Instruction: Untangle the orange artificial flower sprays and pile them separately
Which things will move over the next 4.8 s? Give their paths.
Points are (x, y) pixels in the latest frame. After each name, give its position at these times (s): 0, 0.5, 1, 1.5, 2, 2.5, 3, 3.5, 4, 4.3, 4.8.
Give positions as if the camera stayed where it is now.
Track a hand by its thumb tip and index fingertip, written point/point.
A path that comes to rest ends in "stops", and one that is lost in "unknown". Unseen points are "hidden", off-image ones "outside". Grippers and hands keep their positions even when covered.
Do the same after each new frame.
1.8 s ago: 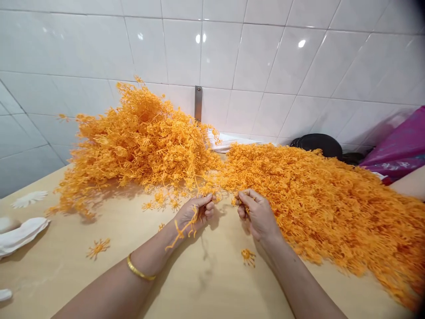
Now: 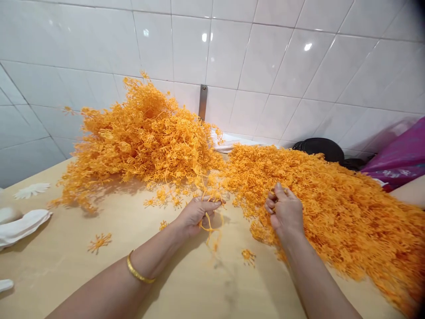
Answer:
orange branching artificial flower spray: (210, 225) (219, 242) (212, 239) (211, 239) (218, 235) (210, 237) (211, 242) (204, 242) (205, 245) stops
left hand: (225, 205)/(224, 205) (232, 213)/(229, 217) (229, 209)/(225, 213) (236, 221)/(234, 220) (219, 196)/(219, 198) (215, 199)/(216, 199) (223, 204)/(219, 202) (224, 204)/(223, 205) (225, 210)/(220, 209) (222, 204)/(223, 204) (232, 205)/(229, 208)
right hand: (264, 184)/(267, 194) (229, 203)/(227, 205) (261, 191)/(266, 183) (223, 202)/(221, 205) (229, 205)/(222, 196) (237, 194)/(231, 209) (225, 209)/(222, 193) (231, 202)/(228, 198) unknown

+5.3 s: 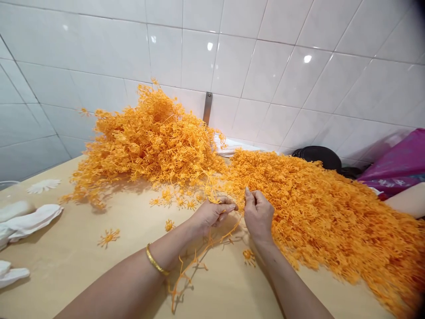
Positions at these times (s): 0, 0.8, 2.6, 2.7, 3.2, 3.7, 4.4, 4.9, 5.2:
left hand: (238, 207)/(235, 210) (240, 209)/(233, 212) (218, 194)/(217, 196) (213, 192)/(212, 193) (220, 195)/(217, 195) (227, 198)/(221, 205) (223, 197)/(221, 205) (224, 197)/(223, 206) (226, 198)/(226, 203)
right hand: (247, 190)/(248, 205) (248, 189)/(250, 206) (222, 207)/(217, 211) (225, 208)/(224, 215) (231, 197)/(226, 199) (227, 196)/(230, 208) (229, 196)/(230, 199) unknown

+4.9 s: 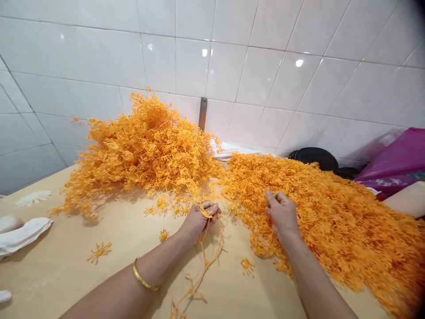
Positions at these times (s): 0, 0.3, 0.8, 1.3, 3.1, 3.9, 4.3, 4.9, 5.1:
orange branching artificial flower spray: (206, 262) (205, 262) (203, 264) (202, 264) (201, 265) (203, 273) (199, 273) (199, 275) (199, 276)
left hand: (219, 203)/(219, 213) (221, 204)/(222, 209) (225, 209)/(226, 217) (222, 208)/(223, 212) (216, 201)/(216, 207) (223, 209)/(222, 218) (226, 213)/(223, 223) (228, 220)/(225, 229) (228, 225)/(228, 232)

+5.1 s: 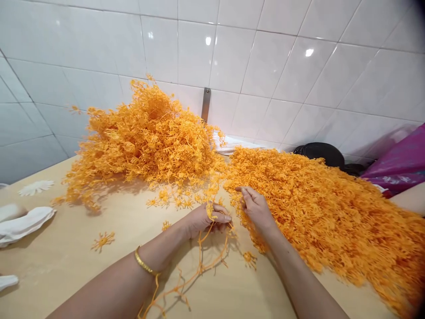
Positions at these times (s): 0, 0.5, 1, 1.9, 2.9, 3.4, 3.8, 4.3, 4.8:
orange branching artificial flower spray: (201, 268) (203, 254) (206, 251) (205, 251) (200, 249) (204, 255) stops
left hand: (232, 219)/(231, 226) (230, 200)/(232, 215) (220, 196)/(224, 198) (220, 199)/(217, 203) (220, 194)/(223, 206) (227, 197)/(229, 212) (220, 196)/(224, 203) (227, 200)/(229, 211) (225, 197)/(228, 209)
right hand: (240, 190)/(234, 190) (232, 193)/(238, 207) (220, 202)/(220, 209) (217, 209)/(215, 216) (234, 198)/(233, 203) (229, 198)/(229, 201) (234, 199)/(235, 205) (229, 202)/(228, 198) (232, 200)/(232, 192)

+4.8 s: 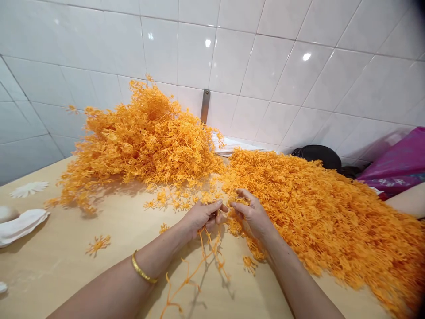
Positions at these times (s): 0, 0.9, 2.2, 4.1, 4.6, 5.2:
orange branching artificial flower spray: (204, 256) (209, 262) (206, 261) (200, 265) stops
left hand: (224, 200)/(227, 212) (226, 199)/(226, 216) (228, 202)/(228, 219) (233, 213)/(228, 230) (234, 217)/(228, 232) (233, 215)/(233, 225)
right hand: (232, 202)/(231, 195) (242, 187)/(244, 198) (245, 183)/(253, 192) (315, 154)/(316, 166) (249, 185)/(254, 196) (235, 202)/(242, 209)

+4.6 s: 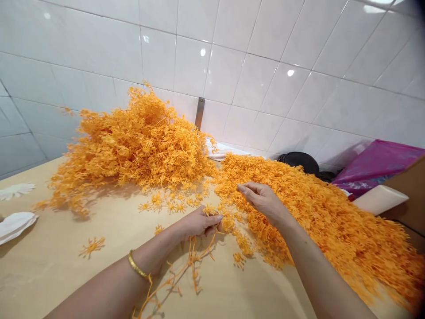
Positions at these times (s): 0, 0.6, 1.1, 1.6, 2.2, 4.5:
left hand: (225, 216)/(220, 230) (224, 215)/(224, 225) (226, 221)/(225, 233) (225, 220)/(222, 230) (213, 203)/(218, 212) unknown
right hand: (239, 187)/(243, 197) (227, 203)/(233, 209) (250, 192)/(255, 187) (212, 203)/(213, 212) (239, 221)/(237, 205) unknown

